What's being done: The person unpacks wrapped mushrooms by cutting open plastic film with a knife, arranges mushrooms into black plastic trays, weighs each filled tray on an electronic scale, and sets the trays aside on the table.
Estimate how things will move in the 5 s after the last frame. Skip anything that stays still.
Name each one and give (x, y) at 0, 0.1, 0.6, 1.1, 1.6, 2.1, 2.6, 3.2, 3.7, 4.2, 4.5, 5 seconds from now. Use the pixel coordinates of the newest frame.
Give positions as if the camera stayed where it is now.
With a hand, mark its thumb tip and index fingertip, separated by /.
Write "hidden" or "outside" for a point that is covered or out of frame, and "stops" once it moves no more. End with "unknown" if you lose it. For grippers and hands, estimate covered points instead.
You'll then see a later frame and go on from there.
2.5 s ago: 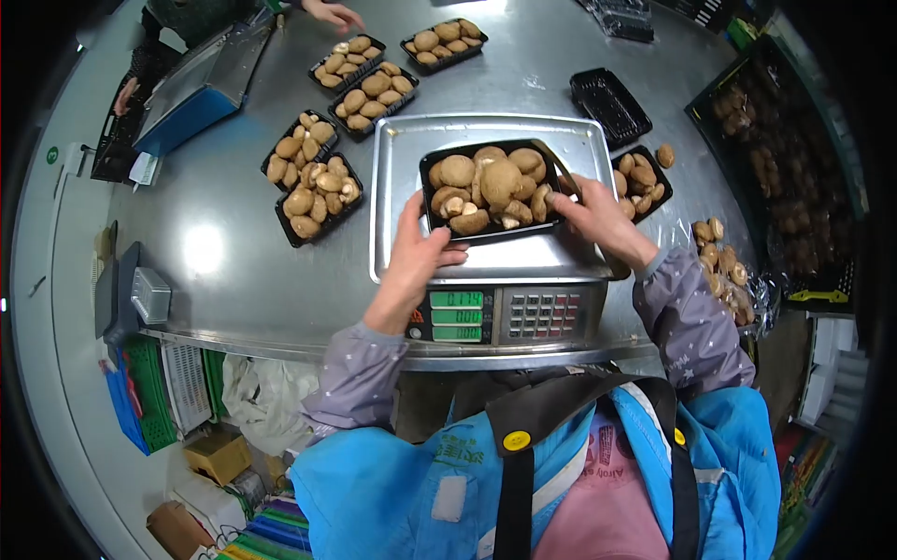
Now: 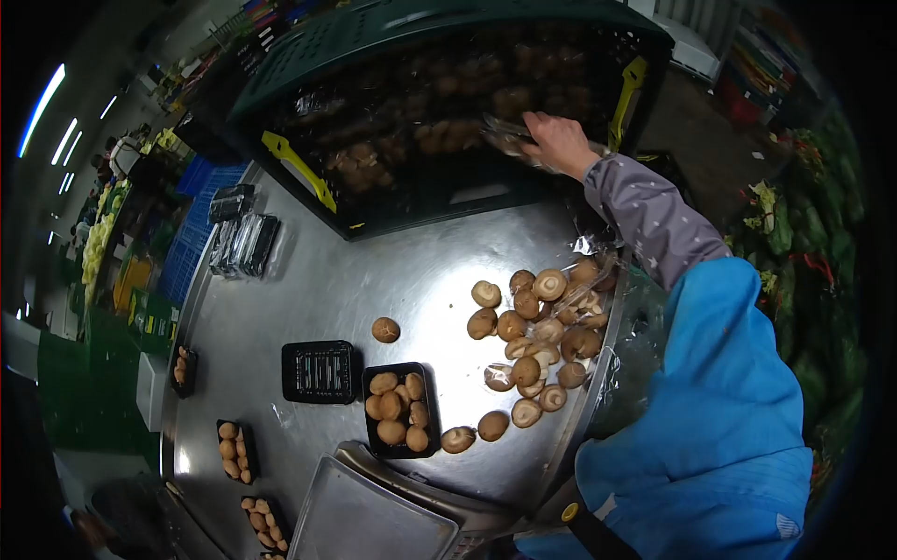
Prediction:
black pack of large brown mushrooms: hidden (480, 153) (428, 483) (455, 526) (483, 530) (502, 518) (519, 525) (471, 522) (511, 529) (489, 505) (461, 529) (377, 550)
curved knife: hidden hidden (496, 451) (479, 518) (486, 531) (494, 544) hidden hidden (547, 474) (542, 460) (596, 395) (424, 409)
clear plastic film: hidden (480, 154) (423, 488) (449, 533) (473, 535) (484, 544) outside (536, 432) (552, 442) (569, 451) (578, 456) hidden

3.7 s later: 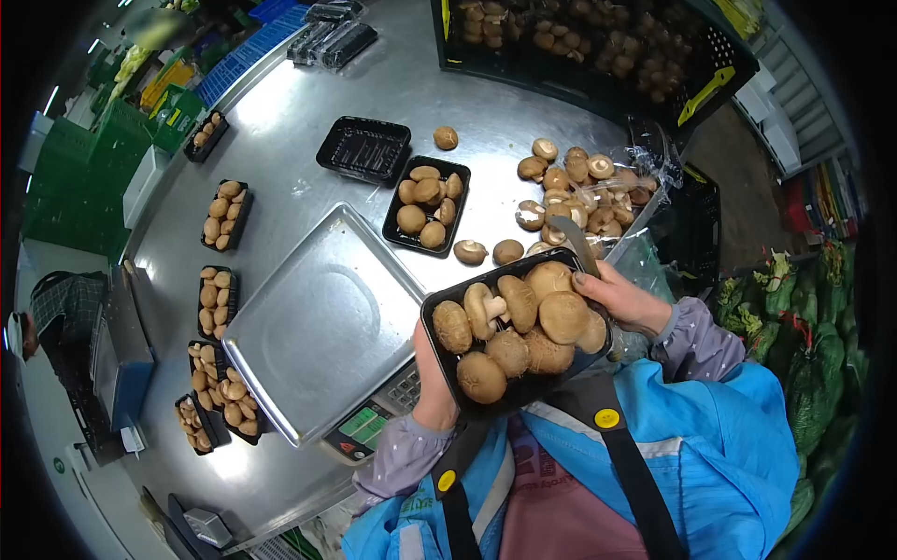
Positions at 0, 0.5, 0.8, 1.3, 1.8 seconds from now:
black pack of large brown mushrooms: (514, 330) (503, 292) (466, 307) (341, 331) (338, 334)
curved knife: (584, 256) (583, 241) (639, 207) (480, 177) hidden
clear plastic film: (586, 245) (598, 261) (604, 270) hidden hidden
left hand: (424, 310)/(449, 294) (417, 309)/(447, 288) (398, 335)/(406, 311) (294, 365)/(297, 354) (299, 386)/(285, 371)
right hand: (566, 280)/(544, 272) (573, 246)/(554, 237) (614, 228)/(610, 230) (498, 198)/(488, 173) (356, 242)/(350, 209)

